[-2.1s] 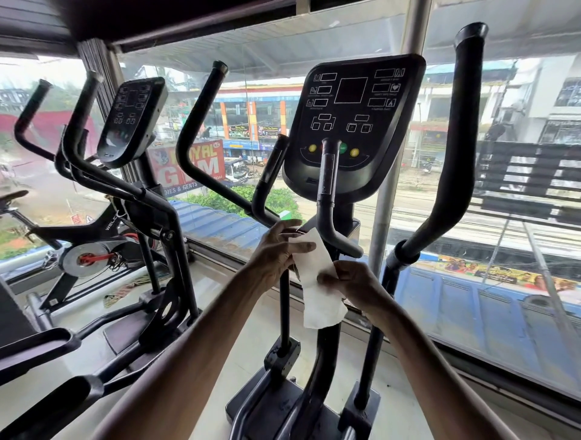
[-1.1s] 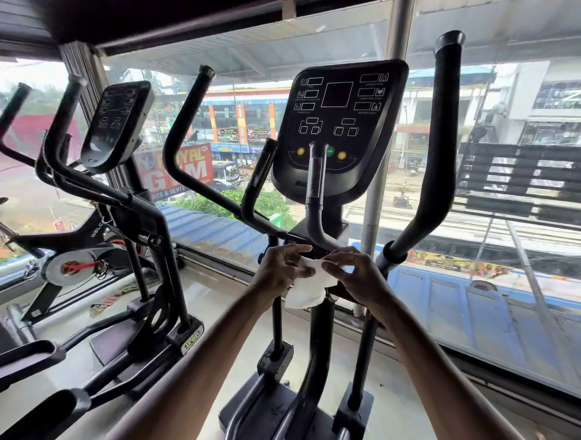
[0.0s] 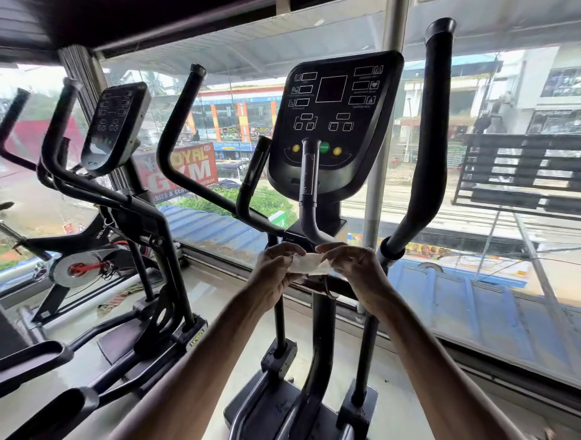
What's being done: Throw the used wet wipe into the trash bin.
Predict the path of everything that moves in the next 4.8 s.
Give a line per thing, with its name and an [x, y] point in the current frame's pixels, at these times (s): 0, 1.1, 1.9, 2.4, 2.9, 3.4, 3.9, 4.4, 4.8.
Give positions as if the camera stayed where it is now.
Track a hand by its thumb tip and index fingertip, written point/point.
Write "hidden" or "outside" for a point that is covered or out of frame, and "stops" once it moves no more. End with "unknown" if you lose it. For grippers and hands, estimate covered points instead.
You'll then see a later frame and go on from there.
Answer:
white wet wipe: [309, 264] [323, 206] [298, 200] [300, 197] [305, 185] [306, 181] [304, 161] [297, 175] [300, 177]
left hand: [290, 270]/[306, 259] [297, 201]/[306, 203] [300, 212]/[304, 206] [298, 211]/[305, 204] [296, 203]/[304, 198] [297, 203]/[305, 198] [299, 205]/[305, 197] [299, 215]/[304, 203] [300, 207]/[303, 196]
right hand: [330, 266]/[321, 264] [319, 205]/[322, 199] [303, 196]/[303, 194] [309, 186]/[308, 182] [316, 185]/[307, 178] [309, 182]/[303, 177] [303, 160]/[302, 160] [295, 180]/[294, 180] [303, 177]/[301, 172]

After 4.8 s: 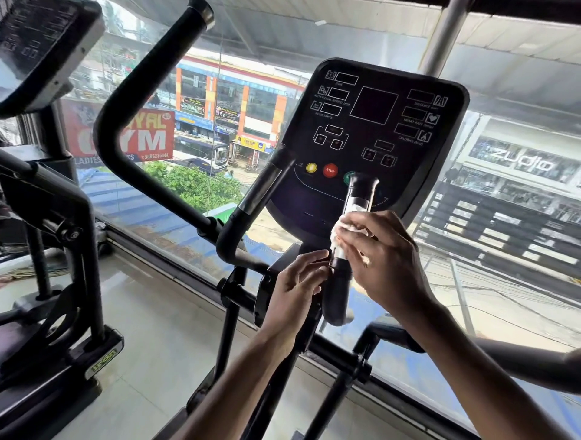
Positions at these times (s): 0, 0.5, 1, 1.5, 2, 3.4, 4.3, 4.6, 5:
white wet wipe: [341, 229] [347, 190] [359, 174] [355, 174] [362, 174] [344, 216] [345, 302] [341, 301] [336, 298]
left hand: [327, 271]/[332, 254] [329, 263]/[338, 251] [329, 263]/[340, 252] [330, 262]/[342, 252] [329, 260]/[341, 251] [327, 267]/[340, 270] [339, 265]/[340, 265] [343, 266]/[345, 263] [340, 266]/[345, 264]
right hand: [347, 230]/[344, 221] [351, 189]/[350, 190] [365, 160]/[360, 164] [359, 169]/[356, 166] [360, 167]/[360, 165] [340, 231]/[338, 228] [345, 292]/[343, 282] [338, 300]/[338, 291] [330, 312]/[329, 303]

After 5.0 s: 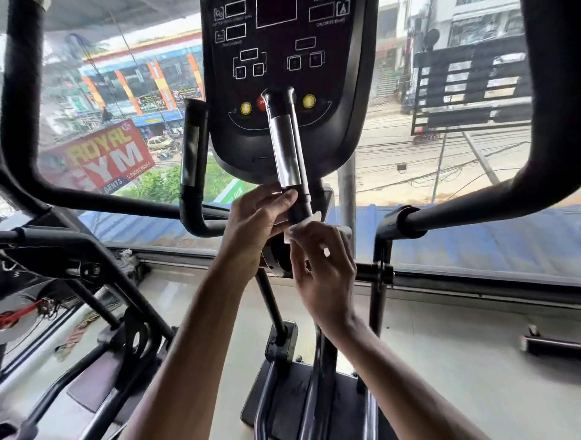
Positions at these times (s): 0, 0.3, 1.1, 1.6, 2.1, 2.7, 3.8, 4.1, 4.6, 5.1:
white wet wipe: [304, 226] [322, 236] [324, 249] [338, 243] [349, 242] [345, 240] [350, 231] [345, 225] stops
left hand: [292, 195]/[296, 190] [291, 194]/[288, 190] [303, 215]/[294, 212] [299, 217]/[294, 212] [296, 218]/[292, 215] [296, 217]/[294, 214] [299, 218]/[293, 216] [298, 217]/[295, 218] [298, 219]/[297, 216] [298, 217]/[300, 217]
right hand: [304, 241]/[299, 233] [306, 251]/[312, 248] [326, 249]/[325, 248] [336, 247]/[338, 241] [348, 241]/[348, 236] [339, 238]/[337, 237] [355, 236]/[347, 223] [357, 220]/[335, 225] [358, 220]/[338, 227] [354, 233]/[342, 218]

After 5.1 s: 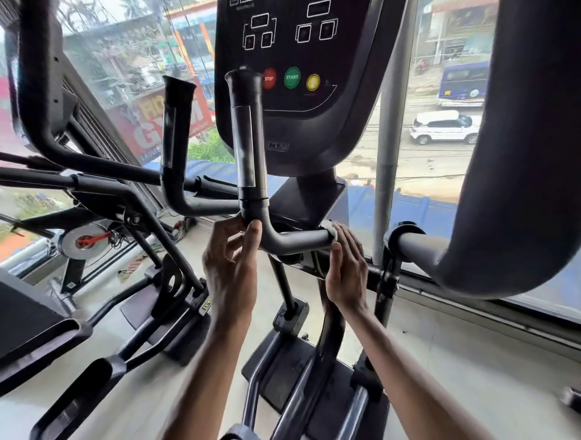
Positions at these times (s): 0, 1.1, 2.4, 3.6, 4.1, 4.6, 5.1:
white wet wipe: [330, 232] [328, 230] [332, 229] [350, 235] [277, 225] [271, 213] [268, 164]
left hand: [253, 221]/[255, 221] [253, 224]/[255, 225] [255, 223]/[255, 224] [254, 224]/[256, 227] [253, 221]/[259, 222] [252, 221]/[256, 217] [251, 216]/[250, 206]
right hand: [340, 241]/[334, 221] [329, 248]/[330, 228] [336, 233]/[333, 221] [349, 260]/[347, 254] [286, 235]/[281, 226] [277, 213]/[269, 216] [273, 181]/[272, 175]

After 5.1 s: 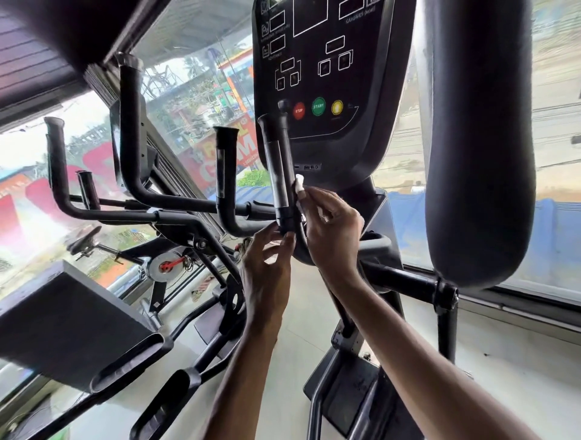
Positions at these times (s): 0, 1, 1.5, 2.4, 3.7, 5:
white wet wipe: [299, 185] [292, 124] [304, 234] [306, 260] [370, 242] [326, 254]
left hand: [287, 232]/[286, 223] [281, 225]/[287, 231] [285, 247]/[290, 243] [307, 261]/[302, 261] [372, 265]/[371, 238] [331, 272]/[316, 246]
right hand: [305, 200]/[303, 195] [295, 126]/[295, 153] [313, 243]/[304, 235] [343, 254]/[335, 244] [319, 267]/[330, 257] [295, 254]/[304, 243]

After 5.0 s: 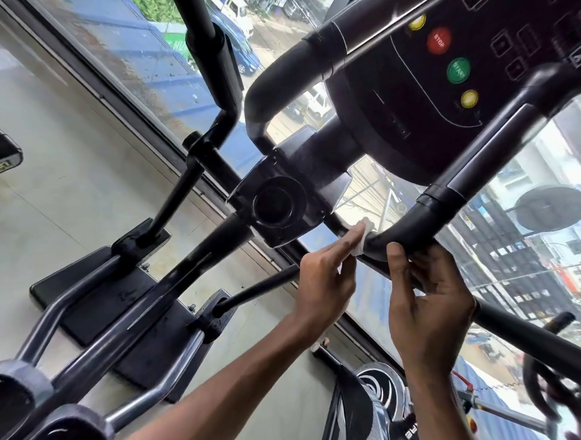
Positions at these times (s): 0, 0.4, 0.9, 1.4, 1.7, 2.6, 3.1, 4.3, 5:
white wet wipe: [361, 237] [363, 238] [373, 239] [342, 222] [355, 232] [363, 239] [400, 229] [428, 210] [376, 231]
left hand: [347, 254]/[356, 220] [342, 256]/[355, 224] [343, 257]/[362, 226] [324, 244]/[344, 221] [331, 257]/[349, 224] [359, 269]/[356, 226] [370, 255]/[389, 216] [396, 227]/[418, 189] [352, 245]/[367, 225]
right hand: [401, 247]/[407, 236] [402, 247]/[404, 236] [401, 245]/[403, 237] [400, 245]/[404, 239] [402, 246]/[405, 237] [404, 245]/[402, 239] [422, 256]/[405, 238] [386, 264]/[405, 251] [398, 263]/[409, 247]

